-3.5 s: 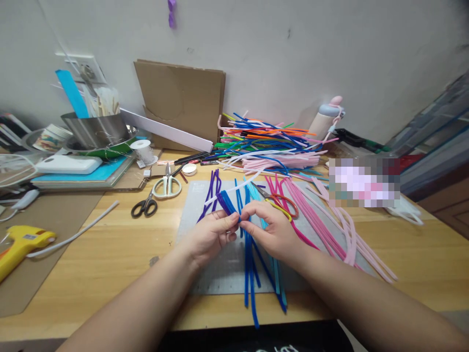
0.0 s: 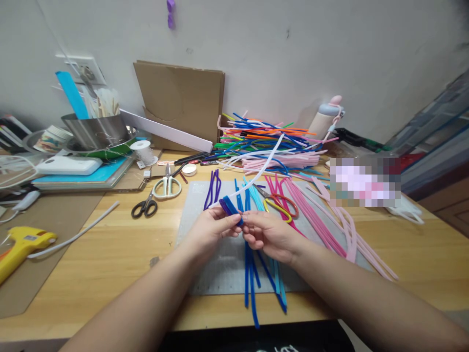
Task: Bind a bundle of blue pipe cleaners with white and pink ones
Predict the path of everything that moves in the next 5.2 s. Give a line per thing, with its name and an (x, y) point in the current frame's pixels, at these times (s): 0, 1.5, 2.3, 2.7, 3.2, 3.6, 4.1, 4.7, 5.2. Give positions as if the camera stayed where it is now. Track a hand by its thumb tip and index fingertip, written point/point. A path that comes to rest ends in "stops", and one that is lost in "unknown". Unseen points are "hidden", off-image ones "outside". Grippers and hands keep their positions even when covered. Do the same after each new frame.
left hand: (242, 217)/(244, 215) (242, 217)/(241, 216) (238, 213)/(237, 212) (240, 216)/(240, 214) (240, 216)/(240, 213) (241, 217)/(239, 214) (240, 215)/(238, 213) (230, 206)/(231, 206) (228, 202)/(229, 203)
right hand: (241, 218)/(240, 224) (238, 220)/(241, 223) (238, 219)/(239, 220) (239, 217)/(241, 222) (240, 218)/(242, 225) (240, 219)/(245, 226) (238, 218)/(241, 223) (242, 221)/(247, 222) (249, 210)/(244, 206)

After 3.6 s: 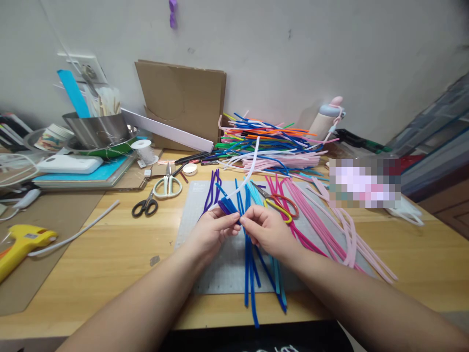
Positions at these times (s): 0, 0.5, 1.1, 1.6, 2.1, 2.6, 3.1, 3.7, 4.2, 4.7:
blue and purple pipe cleaner bundle with white stem: (229, 207) (228, 206) (235, 214) (237, 211) (239, 212) (238, 212) (224, 204) (242, 219) (244, 225) (246, 228)
left hand: (241, 216)/(240, 214) (240, 214)/(239, 212) (231, 206)/(232, 206) (228, 202)/(230, 202) (231, 205)/(231, 206) (232, 206)/(231, 206) (230, 208)/(227, 202) (232, 211)/(231, 203) (239, 215)/(239, 211) (243, 220)/(244, 216)
right hand: (240, 218)/(245, 226) (239, 218)/(241, 222) (242, 220)/(248, 222) (249, 210)/(244, 206) (252, 211)/(249, 209) (249, 210)/(247, 209) (246, 206)/(242, 214) (244, 211)/(236, 217) (244, 216)/(240, 219) (244, 220)/(240, 220)

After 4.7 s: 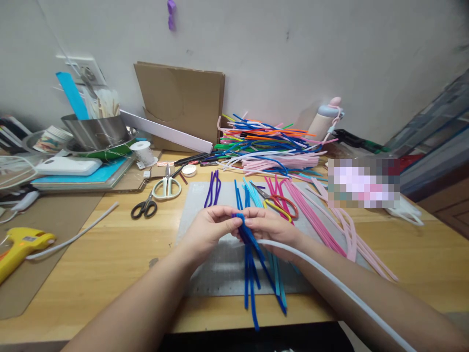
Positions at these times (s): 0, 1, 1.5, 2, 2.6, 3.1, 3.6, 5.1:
blue and purple pipe cleaner bundle with white stem: (245, 230) (246, 225) (240, 213) (241, 214) (247, 225) (246, 223) (245, 224) (242, 219)
left hand: (243, 221)/(244, 218) (241, 217)/(236, 210) (242, 215)/(240, 222) (241, 216)/(241, 219) (246, 229)/(249, 214) (244, 226)/(241, 229) (238, 216)/(236, 214) (235, 211)/(230, 205)
right hand: (243, 222)/(240, 222) (243, 218)/(245, 217) (241, 218)/(243, 214) (243, 214)/(245, 211) (244, 216)/(246, 210) (244, 218)/(245, 212) (243, 220)/(245, 215) (245, 212)/(238, 211)

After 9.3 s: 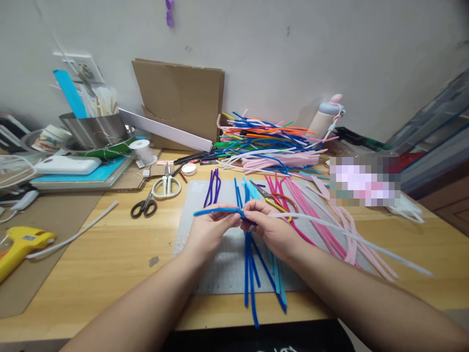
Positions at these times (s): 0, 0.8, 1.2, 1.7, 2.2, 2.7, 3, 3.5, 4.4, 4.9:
blue and purple pipe cleaner bundle with white stem: (247, 218) (247, 218) (246, 215) (244, 214) (246, 220) (252, 219) (255, 228) (259, 243) (259, 237) (257, 236)
left hand: (242, 215)/(241, 209) (240, 213)/(239, 211) (240, 214)/(238, 211) (244, 216)/(240, 207) (243, 216)/(240, 212) (240, 216)/(243, 210) (242, 223)/(244, 220) (245, 237)/(246, 235) (245, 226)/(249, 227) (246, 226)/(247, 226)
right hand: (245, 211)/(245, 214) (248, 207)/(248, 211) (247, 207)/(245, 212) (247, 210)/(245, 212) (245, 213)/(246, 214) (248, 212)/(252, 216) (250, 221)/(246, 225) (251, 236)/(250, 240) (248, 227)/(247, 231) (248, 227)/(250, 234)

